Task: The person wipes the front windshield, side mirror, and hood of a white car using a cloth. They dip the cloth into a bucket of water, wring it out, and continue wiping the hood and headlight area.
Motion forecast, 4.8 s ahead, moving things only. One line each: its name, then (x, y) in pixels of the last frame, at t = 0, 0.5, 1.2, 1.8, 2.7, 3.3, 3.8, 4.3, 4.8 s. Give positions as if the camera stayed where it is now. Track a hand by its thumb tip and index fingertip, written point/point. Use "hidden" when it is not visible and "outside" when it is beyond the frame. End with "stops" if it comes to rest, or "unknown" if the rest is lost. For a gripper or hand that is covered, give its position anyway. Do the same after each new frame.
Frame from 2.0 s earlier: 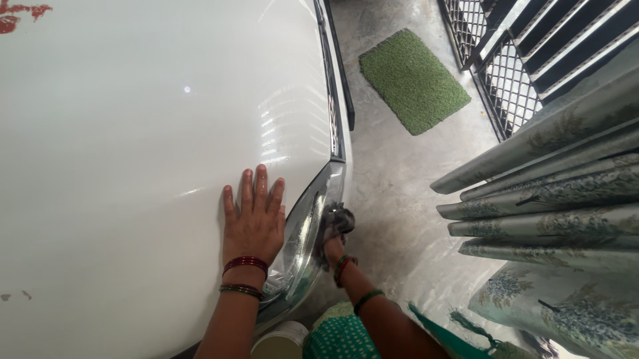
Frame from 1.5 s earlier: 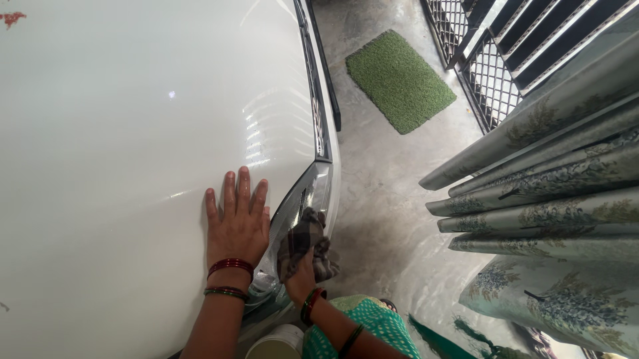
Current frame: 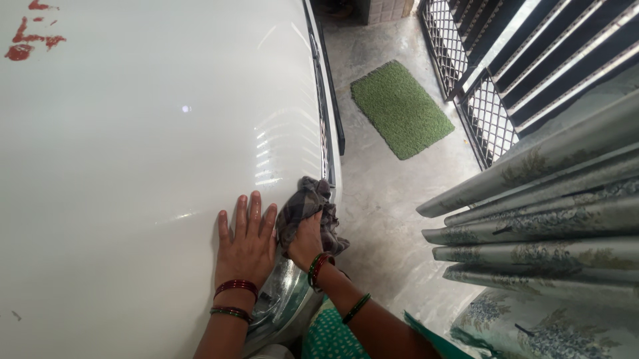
dark checkered cloth: (310, 207) (321, 181) (331, 188) (330, 172) (331, 172) (332, 142) (330, 138) (330, 155) (326, 137)
left hand: (273, 235)/(272, 204) (273, 236)/(272, 203) (276, 238)/(274, 204) (284, 194)/(275, 164) (292, 117)/(279, 95) stops
right hand: (281, 224)/(292, 200) (307, 192)/(309, 184) (329, 195)/(327, 190) (333, 181)/(341, 163) (327, 179)/(327, 170) (326, 145)/(330, 135) (328, 143)/(324, 133) (330, 171)/(321, 158) (326, 152)/(319, 142)

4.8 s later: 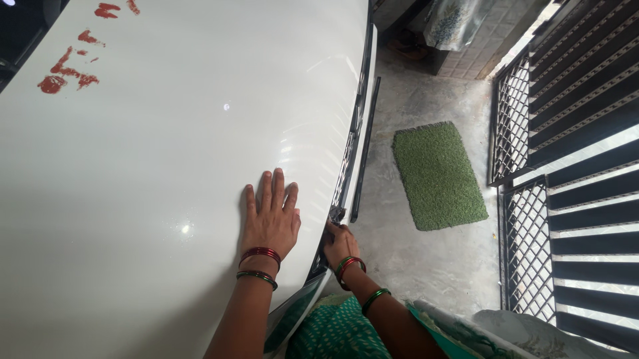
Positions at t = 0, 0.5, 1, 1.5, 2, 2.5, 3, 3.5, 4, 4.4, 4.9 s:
dark checkered cloth: (334, 219) (334, 219) (329, 240) (332, 234) (337, 218) (330, 237) (338, 219) (340, 220) (345, 207) (346, 199) (350, 191)
right hand: (328, 236)/(325, 222) (328, 228)/(330, 220) (324, 251)/(325, 240) (326, 238)/(329, 231) (330, 224)/(336, 212) (325, 244)/(328, 233) (332, 225)/(336, 214) (341, 216)/(341, 205) (340, 219)/(337, 202) (344, 219)/(342, 187) (355, 191)/(349, 157)

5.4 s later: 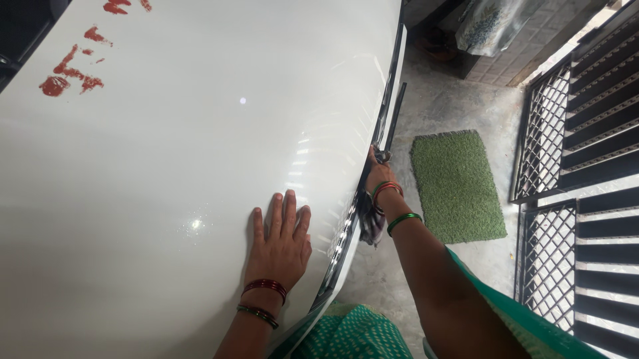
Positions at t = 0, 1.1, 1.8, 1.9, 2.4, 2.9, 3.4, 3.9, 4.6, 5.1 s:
dark checkered cloth: (370, 209) (364, 202) (355, 224) (357, 220) (363, 199) (356, 221) (344, 249) (341, 254) stops
right hand: (375, 182)/(373, 145) (361, 221)/(358, 183) (350, 242)/(353, 206) (351, 239)/(353, 202) (359, 221)/(361, 181) (348, 243)/(353, 205) (341, 265)/(341, 231) (338, 269)/(339, 236) (333, 268)/(333, 244) (335, 267)/(333, 249)

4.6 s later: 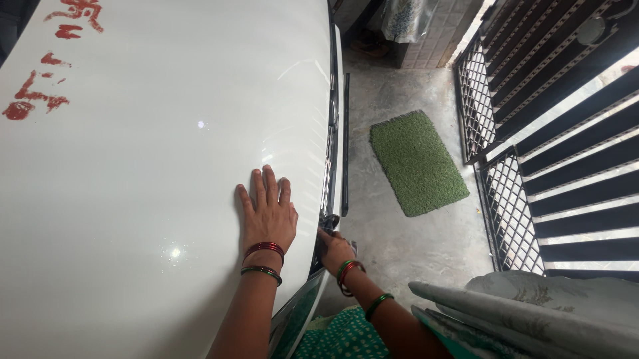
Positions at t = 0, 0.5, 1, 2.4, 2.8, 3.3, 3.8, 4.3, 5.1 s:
dark checkered cloth: (326, 229) (326, 229) (328, 218) (331, 215) (327, 235) (326, 230) (330, 208) (335, 182) (333, 173)
left hand: (290, 205)/(281, 178) (290, 206)/(281, 179) (290, 206)/(281, 179) (290, 206)/(281, 179) (291, 205)/(281, 178) (292, 204)/(281, 178) (298, 142)/(289, 113) (301, 137)/(288, 112) (301, 137)/(288, 112)
right hand: (323, 244)/(318, 222) (324, 242)/(318, 227) (328, 234)/(321, 218) (322, 224)/(326, 217) (320, 244)/(324, 236) (323, 240)/(327, 232) (327, 217)/(330, 209) (329, 187)/(335, 180) (329, 185)/(326, 164)

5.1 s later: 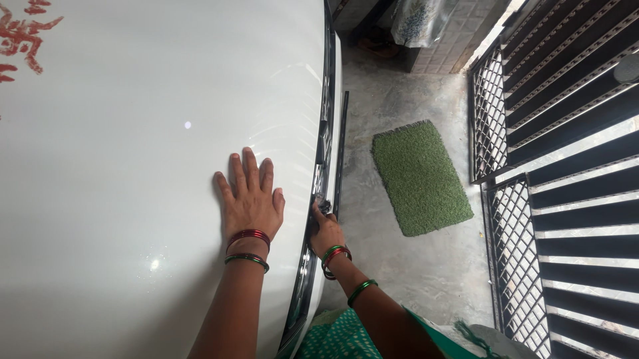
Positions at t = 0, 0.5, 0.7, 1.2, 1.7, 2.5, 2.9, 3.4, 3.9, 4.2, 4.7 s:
dark checkered cloth: (321, 211) (325, 199) (327, 192) (322, 196) (323, 199) (323, 210) (326, 200) (327, 196) (322, 219) (321, 221) (327, 195)
right hand: (316, 225)/(313, 201) (326, 209)/(319, 175) (327, 201)/(321, 167) (320, 217)/(317, 181) (321, 208)/(323, 188) (323, 212)/(323, 195) (325, 196)/(331, 190) (324, 184)/(327, 178) (320, 211)/(320, 202) (320, 216)/(319, 206) (324, 189)/(325, 181)

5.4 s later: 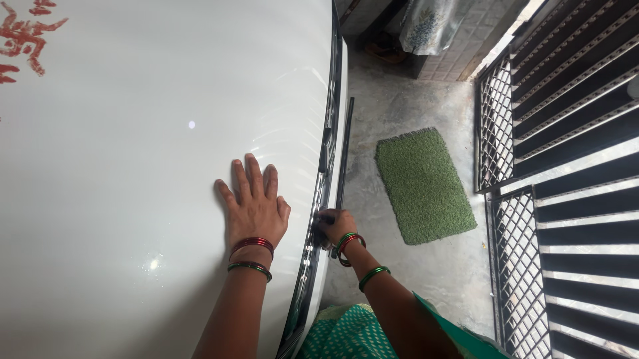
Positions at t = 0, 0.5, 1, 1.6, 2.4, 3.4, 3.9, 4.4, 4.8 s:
dark checkered cloth: (321, 227) (320, 243) (317, 261) (311, 285) (315, 280) (328, 239) (331, 232) (332, 227) (327, 228)
right hand: (318, 223)/(319, 214) (314, 240)/(316, 231) (313, 259)/(313, 249) (307, 287)/(306, 276) (309, 277)/(311, 268) (320, 223)/(327, 218) (325, 204)/(332, 200) (326, 195)/(332, 190) (322, 213)/(329, 204)

